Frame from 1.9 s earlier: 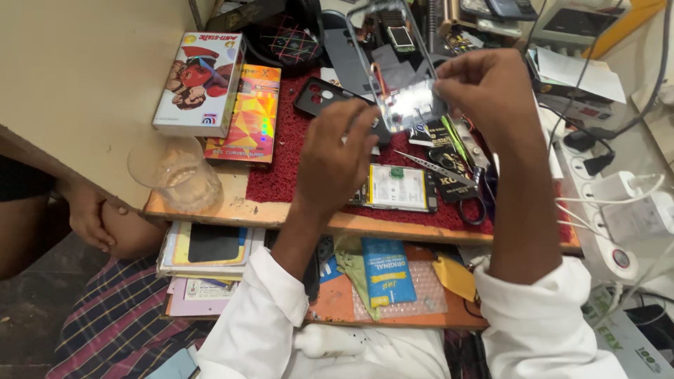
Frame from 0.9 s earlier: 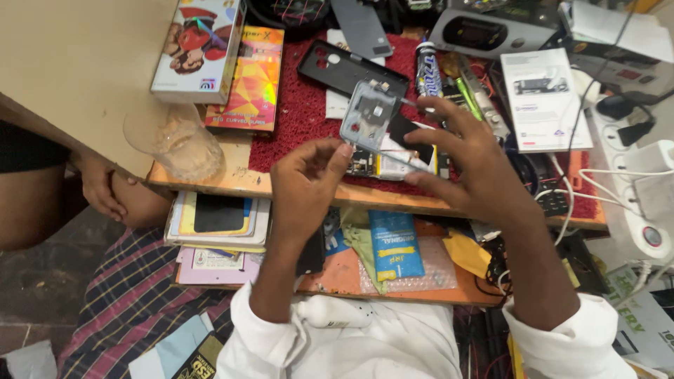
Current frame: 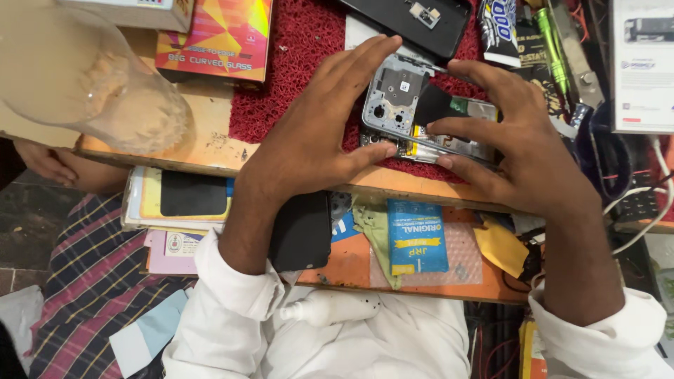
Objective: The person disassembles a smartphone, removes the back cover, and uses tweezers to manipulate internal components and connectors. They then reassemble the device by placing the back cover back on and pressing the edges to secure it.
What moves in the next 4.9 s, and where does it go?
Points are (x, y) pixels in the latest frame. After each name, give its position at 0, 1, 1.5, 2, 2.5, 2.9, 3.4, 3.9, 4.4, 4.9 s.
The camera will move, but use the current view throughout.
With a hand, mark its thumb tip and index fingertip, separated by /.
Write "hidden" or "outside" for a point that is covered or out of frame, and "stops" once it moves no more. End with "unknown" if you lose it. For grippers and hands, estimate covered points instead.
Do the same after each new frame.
left hand: (390, 156)/(394, 39) (385, 157)/(371, 61) (391, 153)/(370, 58) (386, 150)/(364, 63) (388, 149)/(365, 66) (376, 151)/(362, 69) (381, 145)/(365, 84) (372, 139)/(362, 79) (365, 127)/(355, 74) (368, 118)/(349, 76)
right hand: (443, 166)/(435, 132) (430, 186)/(424, 149) (430, 179)/(428, 146) (423, 179)/(423, 142) (440, 164)/(419, 135) (435, 167)/(418, 140) (435, 163)/(420, 135) (440, 172)/(416, 142) (429, 174)/(420, 142) (431, 172)/(425, 140)

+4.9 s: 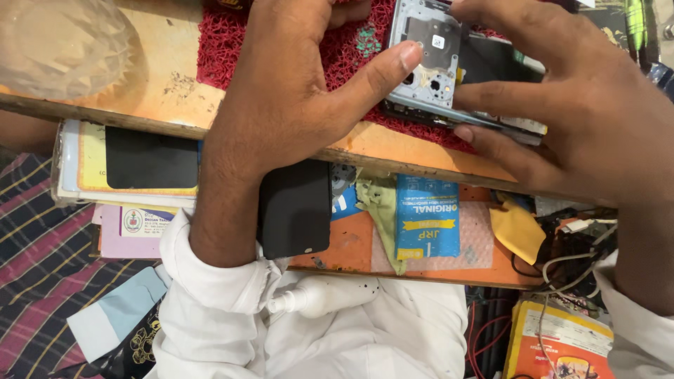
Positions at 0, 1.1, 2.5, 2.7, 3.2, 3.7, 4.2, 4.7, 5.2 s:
light blue phone housing frame: (476, 68) (473, 72) (477, 83) (475, 82) (472, 99) (477, 101) (473, 156) (432, 212) (416, 313)
smartphone body with exposed battery: (476, 76) (476, 76) (479, 83) (478, 82) (474, 99) (479, 102) (474, 156) (433, 213) (417, 314)
left hand: (399, 60)/outside (408, 50)/outside (392, 132)/outside (393, 136)/outside (391, 156)/outside (398, 154)/(417, 12) (417, 229)/(386, 152) (390, 222)/(402, 191) (381, 295)/(400, 285)
right hand: (464, 140)/(463, 98) (454, 155)/(456, 105) (493, 157)/(517, 94) (483, 143)/(535, 50) (470, 160)/(524, 60) (472, 155)/(546, 57) (461, 235)/(428, 204) (446, 266)/(417, 231) (477, 291)/(472, 254)

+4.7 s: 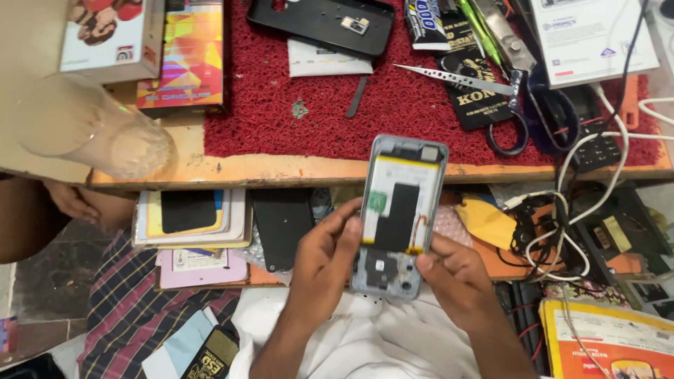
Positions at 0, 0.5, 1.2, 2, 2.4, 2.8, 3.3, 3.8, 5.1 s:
light blue phone housing frame: (398, 216) (404, 305) outside (456, 355) (440, 343) outside outside outside outside
smartphone body with exposed battery: (398, 216) (404, 305) outside (456, 355) (443, 353) outside outside outside outside
left hand: (354, 224)/(368, 203) (367, 291)/(389, 284) outside/(404, 361) (431, 370)/(442, 350) (422, 363)/(430, 339) outside outside outside outside
right hand: (424, 261)/(400, 238) (453, 277)/(445, 247) outside/(445, 366) (465, 365)/(457, 348) (498, 341)/(491, 325) outside outside outside outside

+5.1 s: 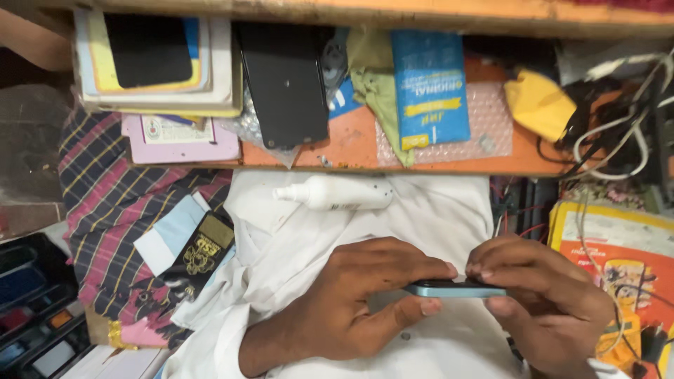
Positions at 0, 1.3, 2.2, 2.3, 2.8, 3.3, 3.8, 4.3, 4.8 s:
light blue phone housing frame: (457, 292) (468, 292) (455, 288) (444, 280) (399, 287) (416, 263) (438, 230) (403, 180) (416, 201)
smartphone body with exposed battery: (457, 287) (468, 287) (455, 285) (444, 278) (399, 285) (416, 264) (438, 232) (403, 183) (416, 219)
left hand: (433, 309)/(446, 273) (419, 284)/(428, 269) (420, 285)/(422, 275) (415, 290)/(425, 271) (393, 300)/(401, 276) (405, 266)/(410, 251) (391, 221)/(386, 184) (344, 189)/(309, 170) (375, 233)/(365, 201)
right hand: (480, 294)/(477, 274) (506, 321)/(499, 291) (438, 295)/(448, 284) (445, 291)/(451, 280) (430, 297)/(428, 277) (424, 278)/(424, 259) (439, 189)/(390, 162) (481, 217)/(478, 167) (518, 201)/(500, 184)

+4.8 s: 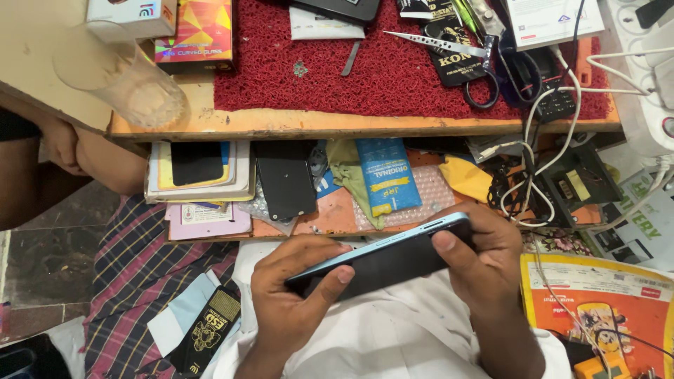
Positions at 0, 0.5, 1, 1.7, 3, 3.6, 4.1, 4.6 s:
light blue phone housing frame: (377, 246) (381, 250) (373, 237) (341, 126) (348, 76) (346, 67) (345, 70) (346, 73)
smartphone body with exposed battery: (379, 260) (387, 267) (377, 243) (341, 126) (348, 76) (346, 67) (345, 70) (346, 73)
perforated metal tweezers: (438, 44) (438, 44) (438, 44) (438, 44) (438, 44) (438, 44) (426, 42) (480, 112)
left hand: (350, 273)/(341, 250) (369, 282)/(363, 258) (375, 224)/(375, 240) (316, 114)/(340, 112) (300, 116)/(296, 100) (321, 104)/(308, 62) (306, 117)/(292, 37) (318, 119)/(297, 35)
right hand: (444, 239)/(434, 230) (435, 236)/(427, 235) (401, 189)/(391, 162) (411, 122)/(385, 120) (377, 113)/(384, 87) (445, 67)/(450, 60) (429, 43)/(422, 29) (473, 118)/(468, 98)

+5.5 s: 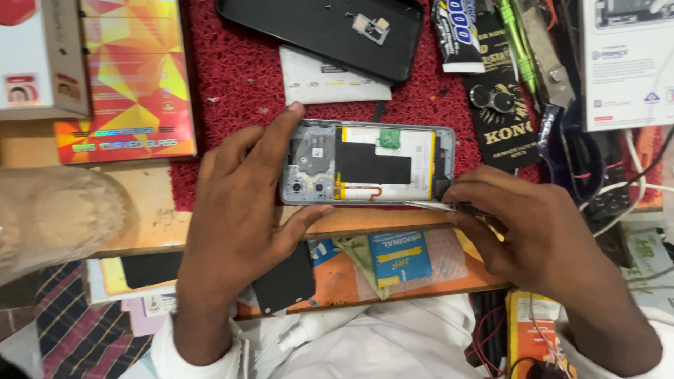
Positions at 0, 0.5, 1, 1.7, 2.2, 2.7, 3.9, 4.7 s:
light blue phone housing frame: (368, 164) (368, 163) (360, 163) (355, 130) (356, 132) (355, 131) (364, 134) (374, 148)
smartphone body with exposed battery: (368, 164) (368, 163) (360, 163) (355, 130) (356, 132) (355, 131) (364, 134) (374, 148)
perforated metal tweezers: (458, 208) (388, 201) (340, 206) (354, 225) (372, 220) (350, 206) (365, 217) (406, 243)
left hand: (330, 211)/(291, 109) (332, 214)/(293, 106) (332, 207)/(261, 81) (332, 212)/(266, 120) (334, 220)/(269, 120) (333, 220)/(269, 118) (345, 226)/(283, 131) (377, 242)/(314, 170)
right hand: (456, 221)/(450, 192) (394, 218)/(389, 194) (340, 220)/(338, 200) (345, 235)/(354, 220) (366, 228)/(358, 203) (368, 223)/(351, 202) (365, 221)/(362, 207) (387, 251)/(400, 230)

